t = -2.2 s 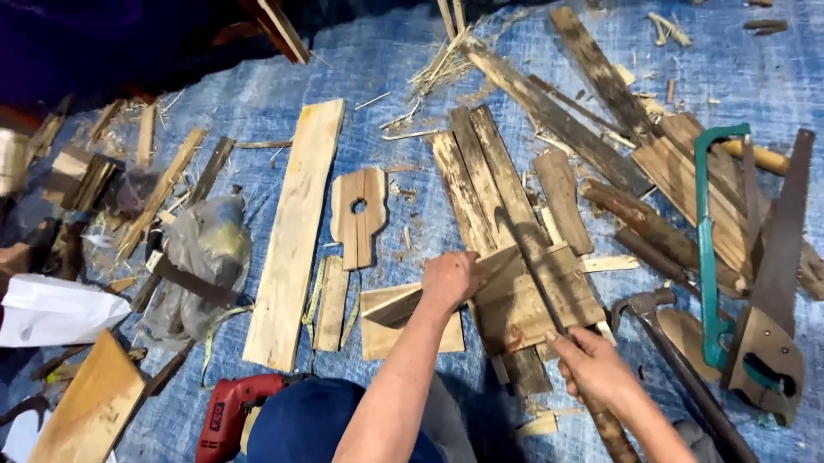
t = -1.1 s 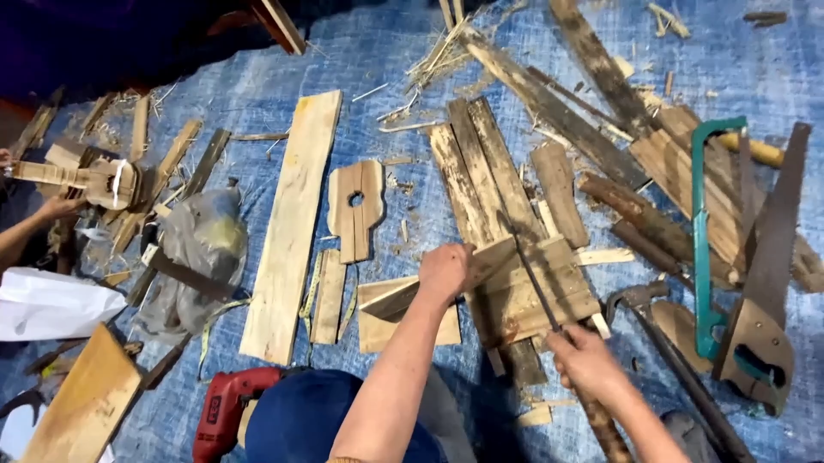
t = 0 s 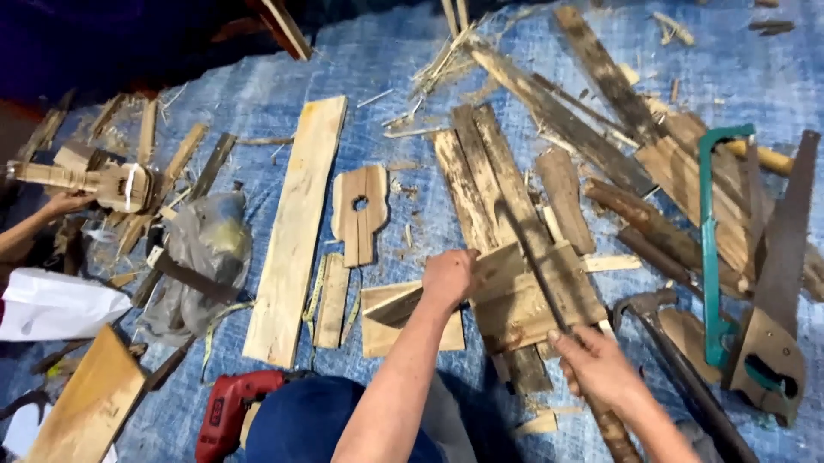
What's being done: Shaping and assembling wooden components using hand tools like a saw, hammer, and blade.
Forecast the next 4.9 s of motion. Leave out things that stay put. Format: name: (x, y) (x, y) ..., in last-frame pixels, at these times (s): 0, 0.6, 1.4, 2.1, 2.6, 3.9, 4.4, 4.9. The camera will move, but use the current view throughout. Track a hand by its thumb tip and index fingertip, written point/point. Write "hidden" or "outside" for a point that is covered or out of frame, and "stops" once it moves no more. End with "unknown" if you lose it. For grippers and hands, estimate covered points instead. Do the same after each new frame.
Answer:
wooden board with pencil outline: (471, 278) (475, 279) (474, 277) (471, 277) (472, 278) (458, 248) (462, 296) (460, 358)
hooked machete with wooden handle: (559, 319) (555, 326) (557, 321) (561, 314) (556, 320) (604, 248) stops
left hand: (490, 274)/(466, 272) (479, 269)/(466, 274) (493, 274)/(466, 273) (484, 270)/(463, 273) (490, 271)/(465, 273) (428, 268)/(445, 252) (449, 348)/(456, 331) (484, 368)/(447, 275)
right hand: (556, 334)/(562, 357) (550, 339)/(551, 358) (552, 337)/(548, 345) (557, 331)/(561, 353) (551, 335)/(556, 356) (621, 257)/(574, 269) (562, 324)/(548, 337) (533, 366)/(529, 334)

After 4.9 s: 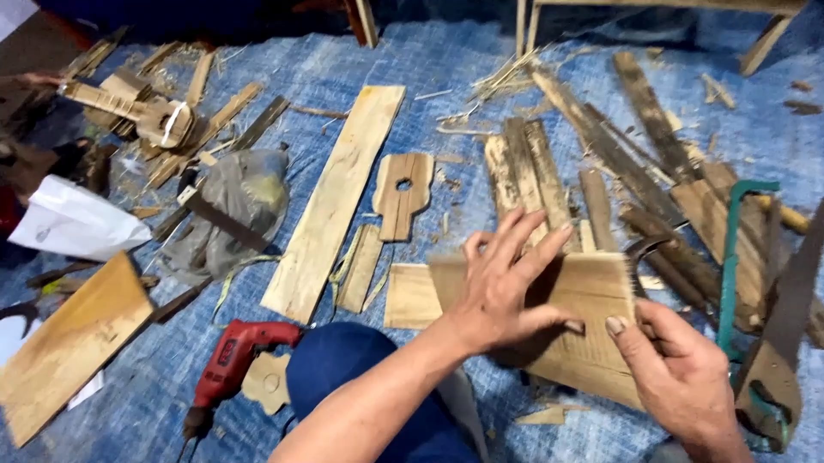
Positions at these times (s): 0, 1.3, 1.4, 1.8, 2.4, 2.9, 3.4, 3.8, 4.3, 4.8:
wooden board with pencil outline: (551, 315) (490, 282) (482, 283) (486, 278) (478, 275) (505, 265) (506, 262) (507, 264) (496, 271) (486, 266)
hooked machete with wooden handle: (641, 277) (600, 323) (596, 323) (595, 327) (603, 317) (604, 308) (620, 325) (620, 316) (616, 337) (608, 327)
left hand: (579, 325)/(569, 229) (541, 260)/(539, 264) (533, 255)/(533, 252) (541, 259)/(537, 260) (542, 260)/(535, 264) (559, 250)/(568, 251) (563, 261)/(559, 266) (562, 260)/(562, 268) (550, 266)/(555, 269) (554, 263)/(550, 261)
right hand: (619, 335)/(616, 308) (601, 340)/(600, 311) (600, 342)/(596, 316) (604, 349)/(593, 331) (607, 317)/(584, 320) (601, 313)/(583, 320) (617, 342)/(598, 335) (617, 327)/(598, 333) (614, 351)/(595, 350) (615, 328)/(597, 333)

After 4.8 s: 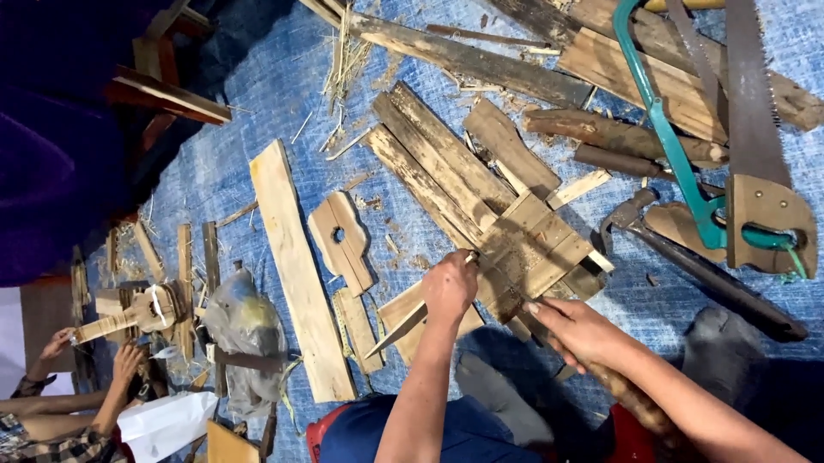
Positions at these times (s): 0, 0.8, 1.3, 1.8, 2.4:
wooden board with pencil outline: (417, 313) (457, 290) (450, 310) (423, 361) (426, 365)
hooked machete with wooden handle: (534, 313) (569, 275) hidden hidden hidden
left hand: (470, 265)/(468, 262) (453, 265)/(450, 257) (363, 323)/(347, 285) (303, 354)/(297, 339) (268, 369)/(293, 346)
right hand: (540, 309)/(537, 311) (557, 285)/(570, 281) (536, 294)/(523, 223) (489, 304)/(487, 292) (504, 303)/(499, 281)

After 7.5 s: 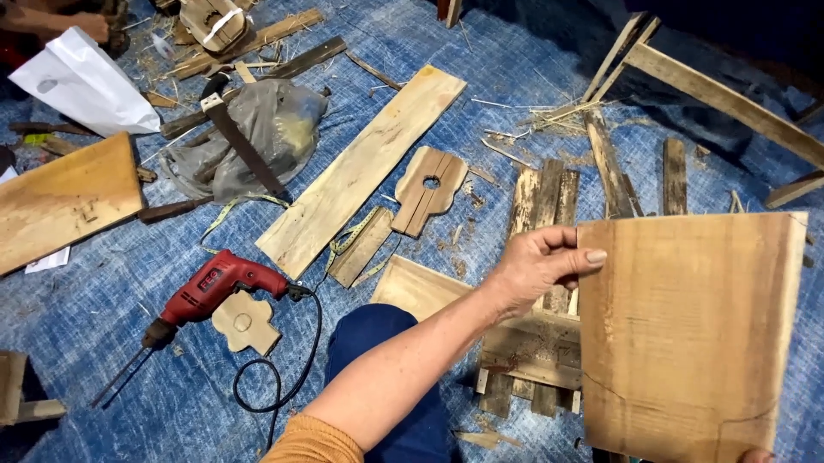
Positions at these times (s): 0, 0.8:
wooden board with pencil outline: (685, 337) (622, 332)
left hand: (594, 256)/(593, 247) (570, 245)/(570, 241)

